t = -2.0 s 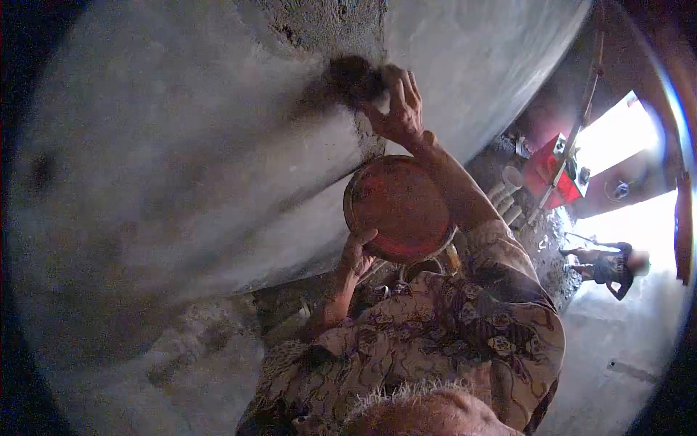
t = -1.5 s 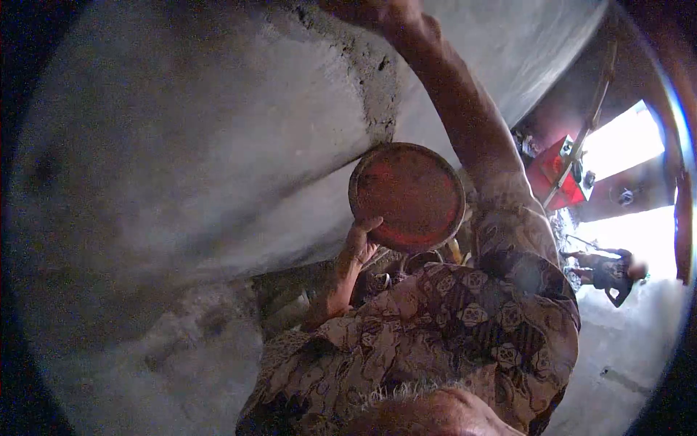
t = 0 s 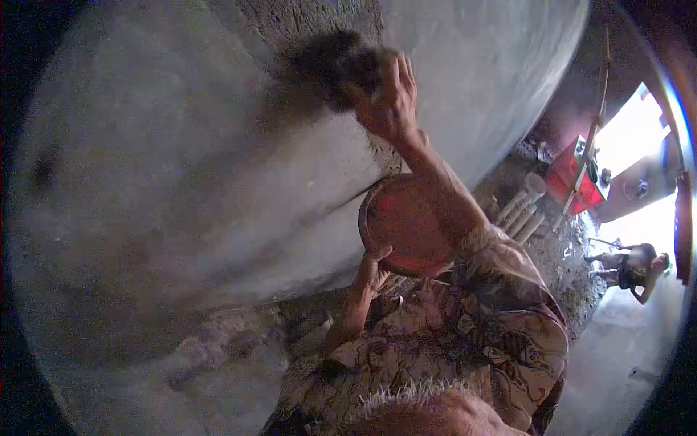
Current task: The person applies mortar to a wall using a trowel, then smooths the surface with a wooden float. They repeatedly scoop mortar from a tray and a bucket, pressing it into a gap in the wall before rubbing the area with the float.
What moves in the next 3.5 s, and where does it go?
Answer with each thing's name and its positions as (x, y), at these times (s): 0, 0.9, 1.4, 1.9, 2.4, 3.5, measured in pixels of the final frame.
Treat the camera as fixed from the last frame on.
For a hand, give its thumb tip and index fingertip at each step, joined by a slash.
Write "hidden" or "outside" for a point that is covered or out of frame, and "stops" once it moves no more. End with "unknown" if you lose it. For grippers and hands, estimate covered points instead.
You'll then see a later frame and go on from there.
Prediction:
round red mortar tray: (407, 227) (406, 228) (400, 230) (408, 235) (403, 233) (391, 238)
small wooden float: (357, 72) (358, 103) (376, 109) (390, 114) (413, 77) hidden
right hand: (349, 80)/(376, 54) (357, 111)/(374, 85) (350, 2)/outside (381, 125)/(407, 108) (395, 79)/(417, 64) (412, 79)/(421, 87)

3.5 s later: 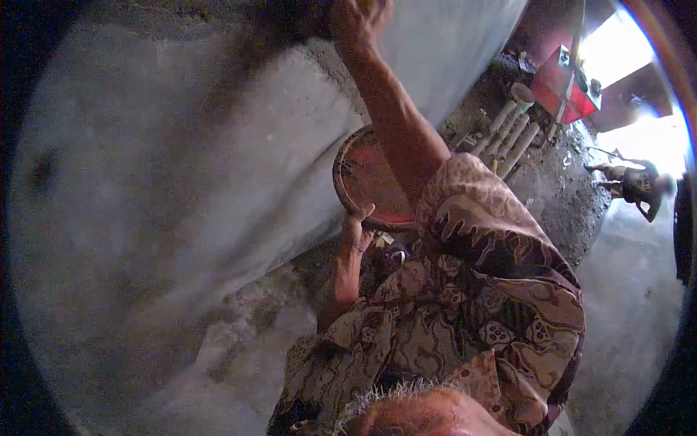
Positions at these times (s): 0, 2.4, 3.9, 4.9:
left hand: (370, 205)/(365, 197) (361, 210)/(362, 202) (356, 215)/(356, 207) (355, 217)/(349, 205)
right hand: outside/(363, 1) outside (283, 49)/(312, 10) (272, 47)/(307, 0)

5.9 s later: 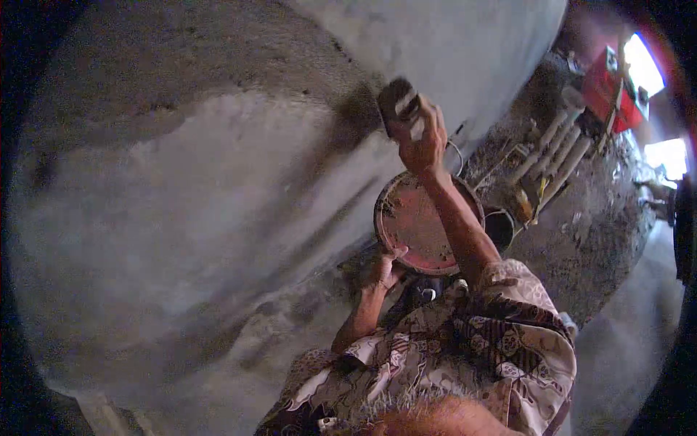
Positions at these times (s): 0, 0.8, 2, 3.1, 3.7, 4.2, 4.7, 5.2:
small wooden float: (399, 105) (291, 98) (254, 136) (375, 112) (367, 102) (257, 81) (357, 122) (232, 73)
right hand: (391, 115)/(415, 87) (299, 114)/(314, 72) (254, 131)/(229, 114) (369, 124)/(387, 99) (368, 112)/(380, 85) (240, 49)/(245, 5) (363, 130)/(373, 100) (243, 77)/(204, 46)

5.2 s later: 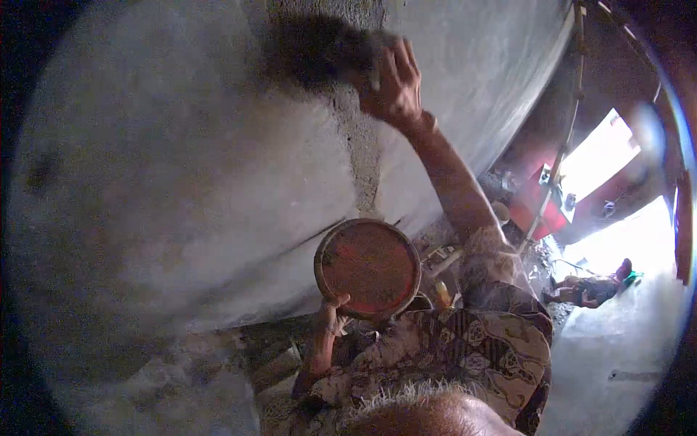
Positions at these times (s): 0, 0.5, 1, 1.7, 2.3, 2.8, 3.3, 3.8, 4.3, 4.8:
round red mortar tray: (367, 268) (369, 266) (361, 277) (371, 278) (379, 278) (380, 273) (376, 269) (395, 262) (389, 267) (386, 267)
small wooden float: (357, 54) (371, 93) (380, 120) (390, 146) (398, 166) (388, 134) (378, 177) (409, 69) (389, 134) (389, 174)
right hand: (352, 63)/(369, 29) outside (373, 128)/(395, 111) unknown

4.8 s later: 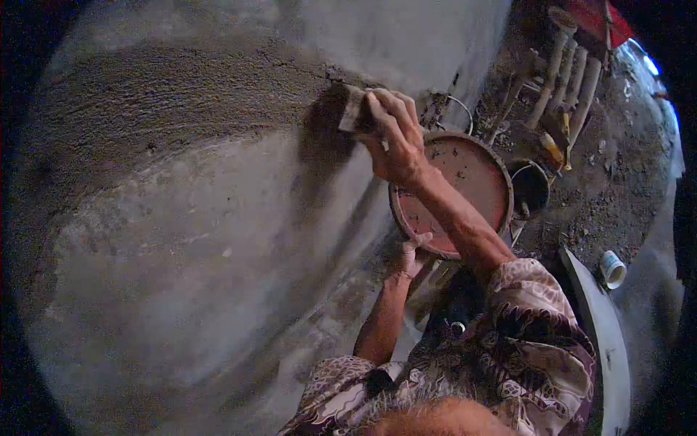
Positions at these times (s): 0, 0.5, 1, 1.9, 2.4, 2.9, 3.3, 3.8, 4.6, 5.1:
round red mortar tray: (453, 194) (452, 194) (435, 214) (439, 207) (435, 234) (440, 232) (438, 232) (445, 227) (429, 214) (434, 203)
small wooden float: (353, 110) (351, 106) (288, 100) (413, 99) (530, 201) (538, 207) hidden hidden hidden hidden
metal trowel: hidden hidden hidden hidden hidden hidden (537, 211) (567, 184) (360, 88) (382, 36)
left hand: (426, 231)/(423, 222) (425, 233)/(420, 216) (418, 244)/(414, 226) (417, 243)/(415, 233) (412, 265)/(405, 247) (411, 272)/(402, 251) (405, 275)/(397, 255) (416, 269)/(411, 248) (410, 259)/(407, 247) (406, 250)/(403, 241)
right hand: (356, 127)/(364, 91) (361, 127)/(370, 93) (297, 130)/(304, 74) (420, 114)/(427, 90) (531, 200)/(540, 190) (532, 216)/(534, 210) (537, 215)/(540, 207) (567, 213)/(570, 211) (394, 125)/(397, 109) (411, 69)/(413, 59)

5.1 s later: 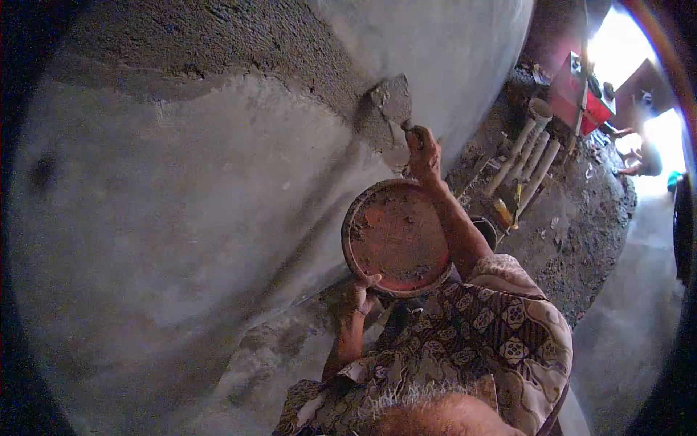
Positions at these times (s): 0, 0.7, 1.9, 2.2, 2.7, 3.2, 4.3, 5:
round red mortar tray: (400, 238) (407, 227) (442, 196) (431, 211) (404, 232) (407, 231) (405, 242) (401, 258)
metal trowel: (395, 104) (411, 91) (437, 146) (443, 163) (323, 44) (307, 39) (332, 102) (350, 131)
left hand: (373, 272)/(370, 267) (379, 266)/(376, 258) (417, 227)/(417, 207) (398, 243)/(399, 234) (377, 267)/(373, 256) (380, 267)/(374, 254) (380, 275)/(372, 261) (378, 289)/(370, 280)
right hand: (408, 130)/(410, 124) (433, 115)/(432, 109) (496, 212)/(503, 196) (469, 197)/(471, 184) (362, 88)/(369, 73) (342, 75)/(349, 62) (364, 126)/(370, 107) (376, 149)/(379, 130)

